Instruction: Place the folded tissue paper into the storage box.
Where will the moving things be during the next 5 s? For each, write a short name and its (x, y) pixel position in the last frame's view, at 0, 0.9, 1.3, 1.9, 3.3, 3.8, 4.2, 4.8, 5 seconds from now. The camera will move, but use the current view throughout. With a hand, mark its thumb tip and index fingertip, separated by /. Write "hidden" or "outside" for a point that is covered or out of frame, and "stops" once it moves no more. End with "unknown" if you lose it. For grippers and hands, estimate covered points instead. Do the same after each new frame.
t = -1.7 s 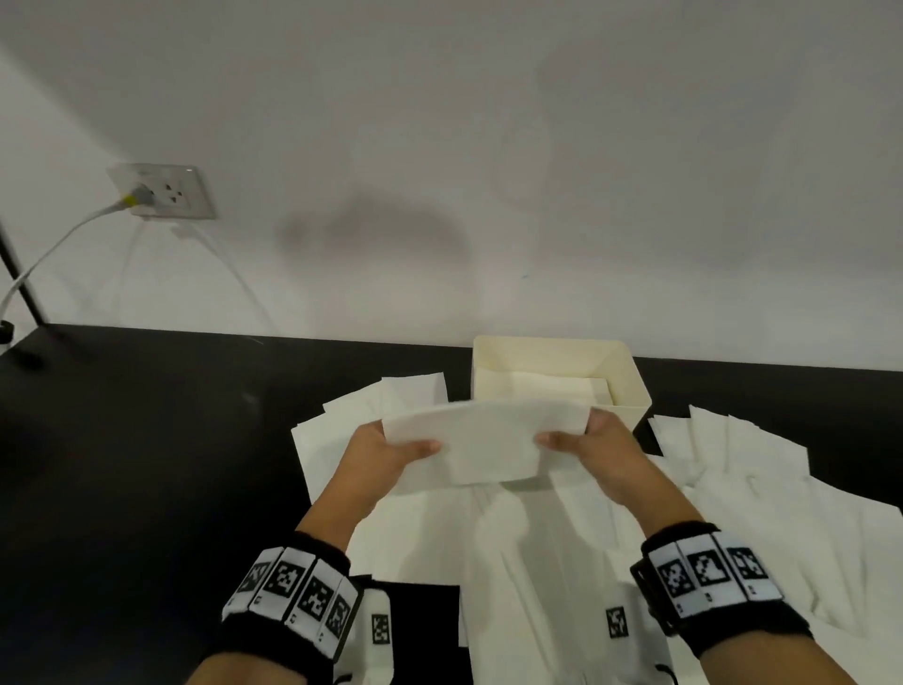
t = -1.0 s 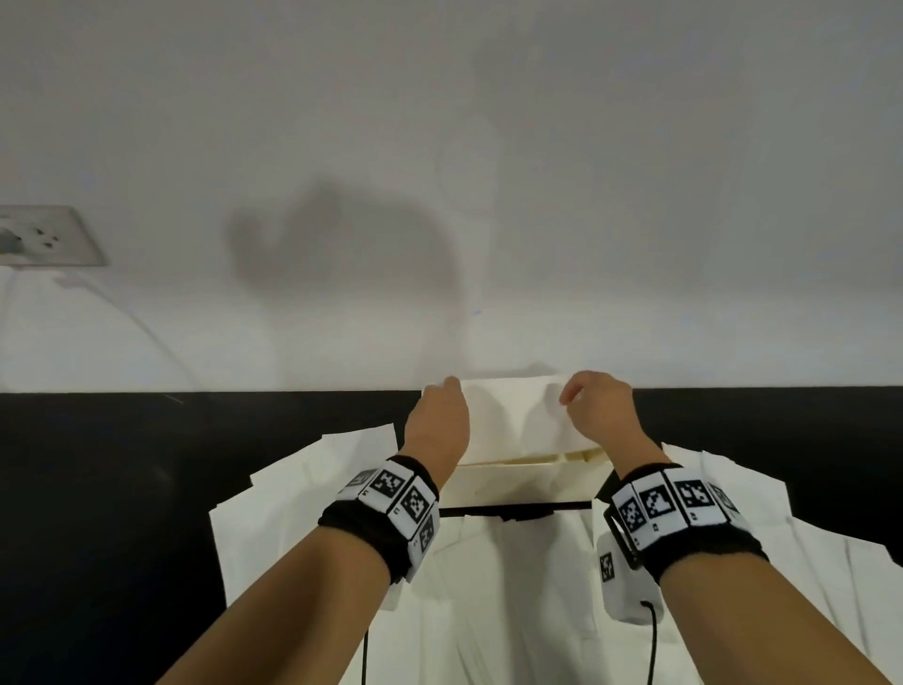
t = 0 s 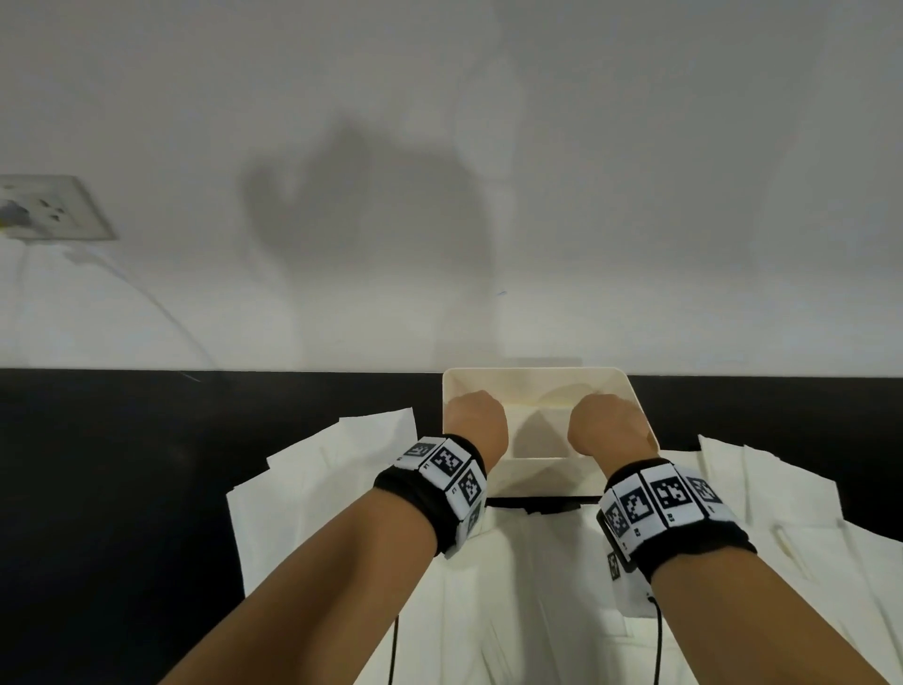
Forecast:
white folded tissue stack: hidden (373, 585) (364, 588) (346, 485) (534, 403) (546, 435) (539, 432) (527, 436) (527, 436)
left hand: (477, 425)/(481, 443) (312, 524)/(283, 512) (364, 537)/(334, 517) (318, 481)/(316, 451) (466, 389)/(437, 360) (470, 420)/(478, 421) (479, 419)/(474, 428) (385, 400)/(389, 389) (283, 468)/(274, 479)
right hand: (592, 428)/(588, 441) (403, 531)/(428, 500) (392, 534)/(408, 501) (428, 511)/(439, 489) (601, 380)/(604, 360) (608, 419)/(601, 419) (601, 422)/(593, 431) (448, 391)/(452, 374) (351, 480)/(366, 451)

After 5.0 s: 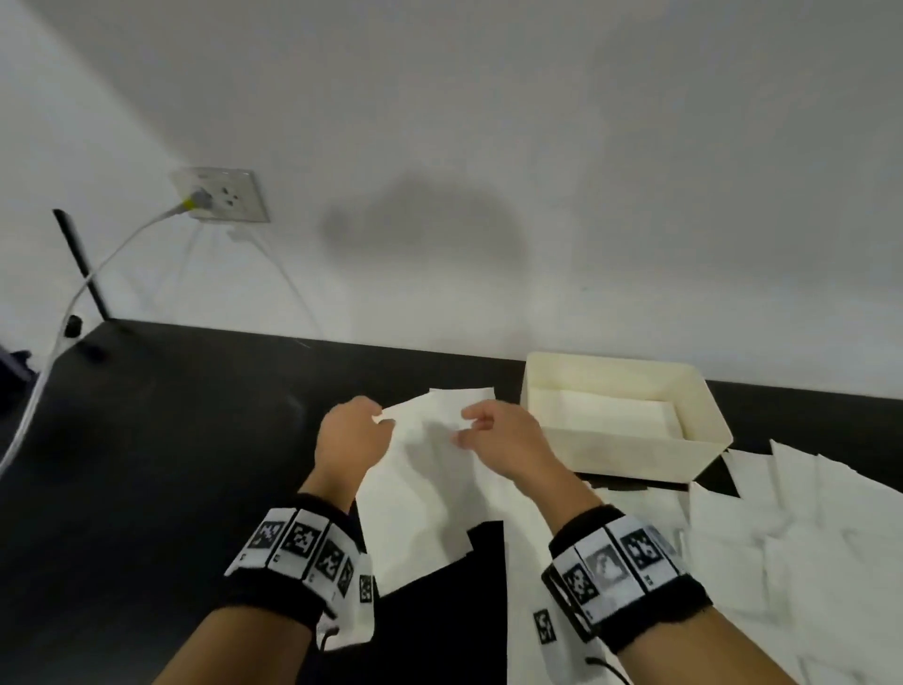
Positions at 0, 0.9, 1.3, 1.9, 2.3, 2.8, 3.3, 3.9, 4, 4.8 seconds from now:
white folded tissue stack: (416, 494) (405, 494) (446, 431) (541, 450) (626, 382) (621, 407) (614, 412) stops
white folded tissue stack: (463, 400) (463, 400) (463, 400) (463, 400) (463, 400) (463, 400) (463, 400) (463, 400) (463, 400) (436, 467)
left hand: (390, 418)/(380, 428) (399, 456)/(386, 459) (410, 420)/(405, 402) (483, 438)/(475, 419) (559, 369)/(543, 338) (553, 390)/(553, 390) (548, 398)/(543, 407) (452, 349)/(452, 343) (404, 369)/(402, 362) (411, 430)/(382, 433)
right hand: (453, 430)/(462, 411) (400, 467)/(412, 454) (503, 453)/(509, 453) (603, 451)/(604, 428) (693, 378)/(702, 344) (682, 406)/(678, 398) (669, 409)/(662, 415) (538, 358)/(531, 350) (481, 385)/(477, 371) (440, 469)/(436, 431)

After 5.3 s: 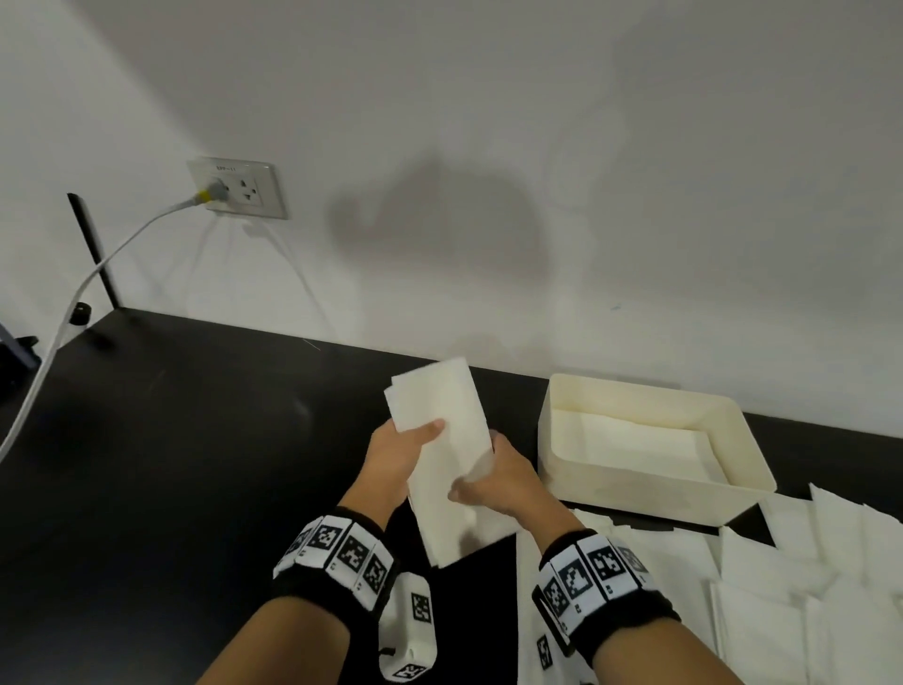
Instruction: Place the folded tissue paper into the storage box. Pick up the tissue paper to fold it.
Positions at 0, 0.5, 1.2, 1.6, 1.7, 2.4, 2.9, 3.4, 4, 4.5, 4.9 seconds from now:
white folded tissue stack: (449, 462) (443, 480) (484, 534) (487, 529) (492, 515) (691, 381) (655, 432) (652, 448) (644, 449) stops
left hand: (441, 424)/(429, 417) (394, 473)/(387, 443) (435, 515)/(426, 470) (441, 514)/(421, 466) (443, 507)/(426, 466) (597, 352)/(587, 330) (579, 407)/(579, 387) (582, 420)/(580, 436) (620, 484)/(602, 471) outside outside
right hand: (445, 491)/(479, 437) (513, 468)/(512, 457) (525, 530)/(534, 509) (530, 536)/(541, 508) (533, 530)/(544, 509) (748, 394)/(754, 368) (717, 437)/(708, 446) (710, 448)/(700, 452) (797, 524)/(789, 508) outside outside

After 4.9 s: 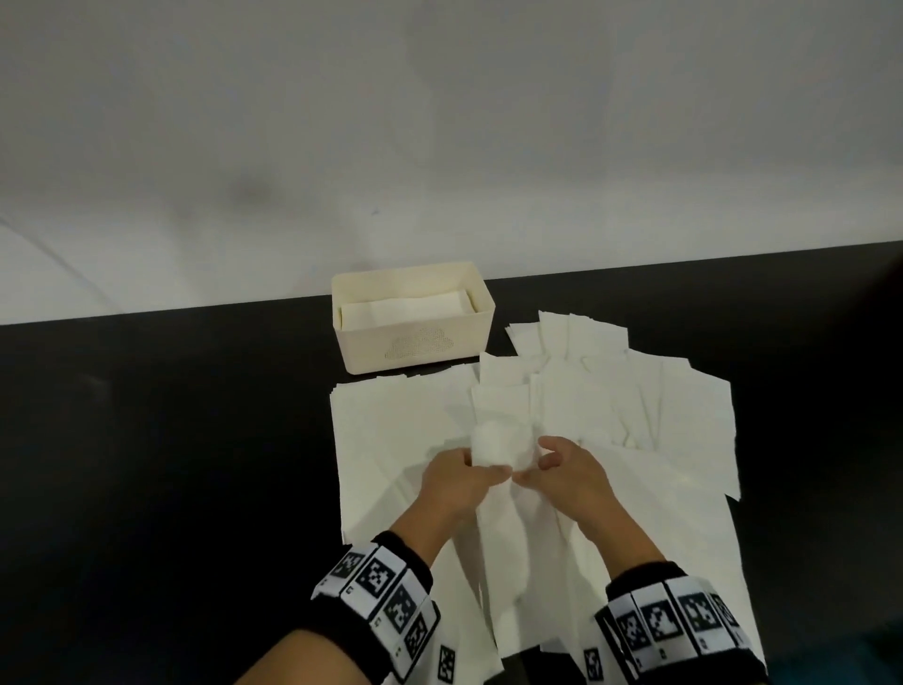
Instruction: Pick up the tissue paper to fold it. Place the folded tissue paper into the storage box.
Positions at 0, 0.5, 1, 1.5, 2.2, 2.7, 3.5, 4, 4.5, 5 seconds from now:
white folded tissue stack: (516, 523) (486, 397) (467, 411) (406, 287) (410, 314) (411, 309) (411, 309) (411, 309) hidden hidden
white folded tissue stack: hidden hidden hidden hidden hidden hidden (429, 612) (410, 592) (405, 304) (409, 299)
left hand: (510, 465)/(499, 462) (432, 398)/(418, 372) (422, 421)/(413, 401) (345, 285)/(330, 265) (371, 304)/(371, 316) (396, 291)/(390, 288) (400, 533)/(355, 499) (374, 551)/(389, 520) (338, 287)/(333, 283) (345, 300)/(346, 305)
right hand: (510, 470)/(536, 438) (540, 407)/(550, 400) (510, 407)/(513, 390) (462, 265)/(456, 239) (430, 299)/(427, 310) (422, 270)/(419, 268) (431, 578)/(447, 546) (404, 585)/(427, 509) (455, 317)/(464, 307) (462, 279)/(461, 283)

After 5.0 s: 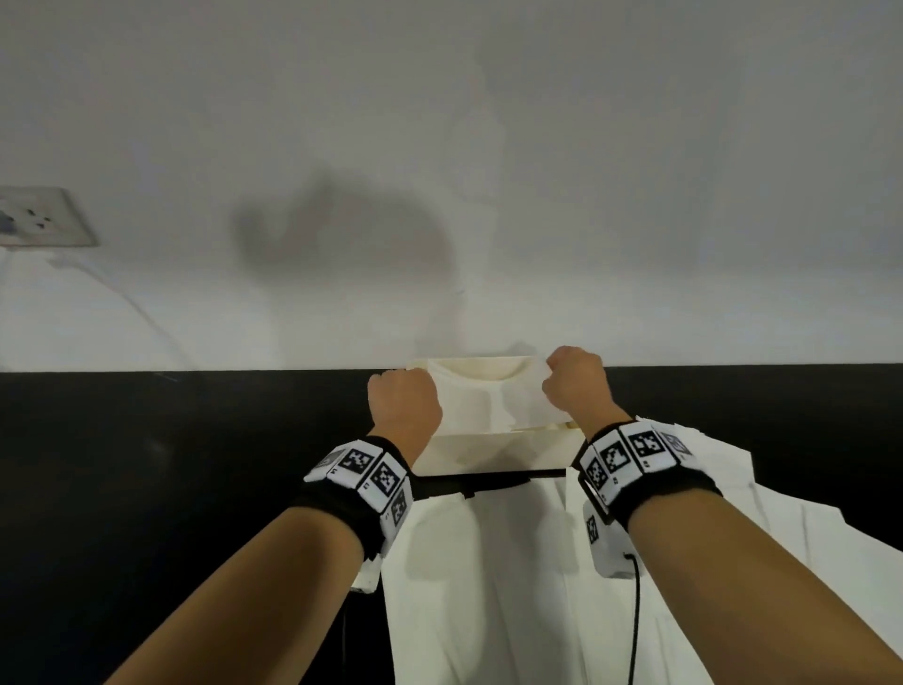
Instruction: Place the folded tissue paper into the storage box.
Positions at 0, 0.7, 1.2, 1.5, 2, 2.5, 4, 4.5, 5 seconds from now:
white folded tissue stack: (494, 572) (494, 572) (494, 572) (494, 572) (506, 622) (502, 624) (486, 541) (488, 538) (503, 388)
left hand: (419, 393)/(419, 397) (441, 393)/(433, 400) (450, 549)/(415, 538) (453, 560)/(398, 554) (465, 538)/(451, 534) (484, 531)/(478, 519) (443, 536)/(422, 502) (451, 543)/(427, 493) (444, 383)/(434, 368)
right hand: (553, 379)/(550, 382) (547, 381)/(547, 365) (535, 516)/(551, 502) (525, 525)/(539, 515) (504, 522)/(522, 513) (481, 534)/(494, 541) (532, 555)/(536, 524) (522, 556)/(545, 519) (547, 387)/(562, 366)

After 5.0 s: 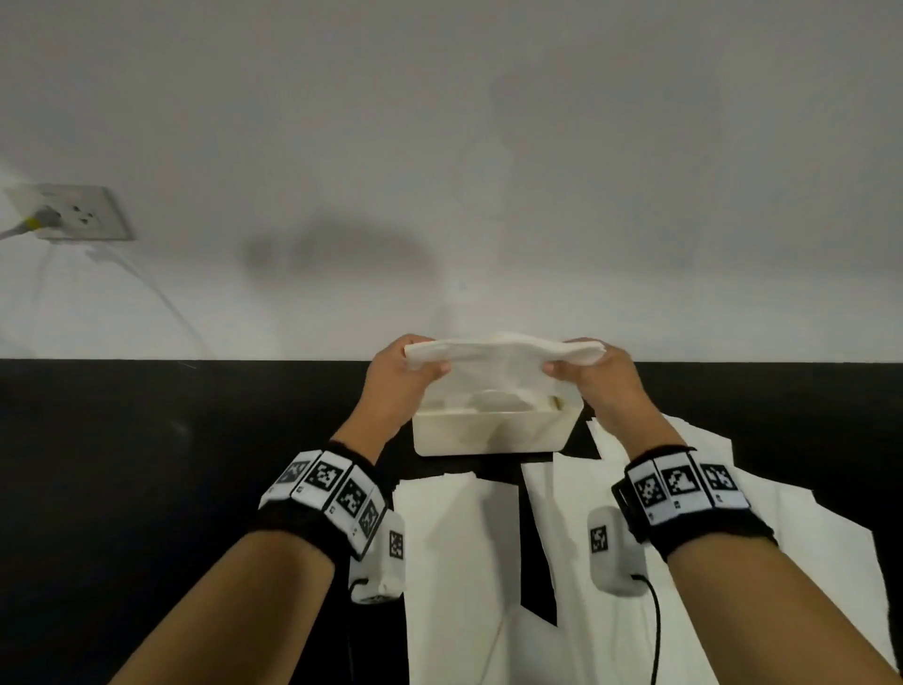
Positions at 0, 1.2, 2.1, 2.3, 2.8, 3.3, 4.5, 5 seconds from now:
white folded tissue stack: (501, 367) (488, 391) stops
white folded tissue stack: (457, 565) (457, 565) (457, 565) (457, 565) (457, 565) (457, 565) (441, 460) (469, 486)
left hand: (448, 365)/(439, 351) (430, 373)/(432, 358) (431, 381)/(428, 371) (430, 380)/(430, 363) (433, 389)/(428, 386) (427, 391)/(425, 372) (417, 474)/(407, 449) (420, 512)/(398, 472)
right hand: (540, 370)/(554, 351) (534, 394)/(535, 398) (549, 381)/(550, 363) (549, 375)/(550, 357) (545, 387)/(538, 389) (529, 405)/(526, 403) (489, 518)/(498, 506) (507, 507)/(513, 477)

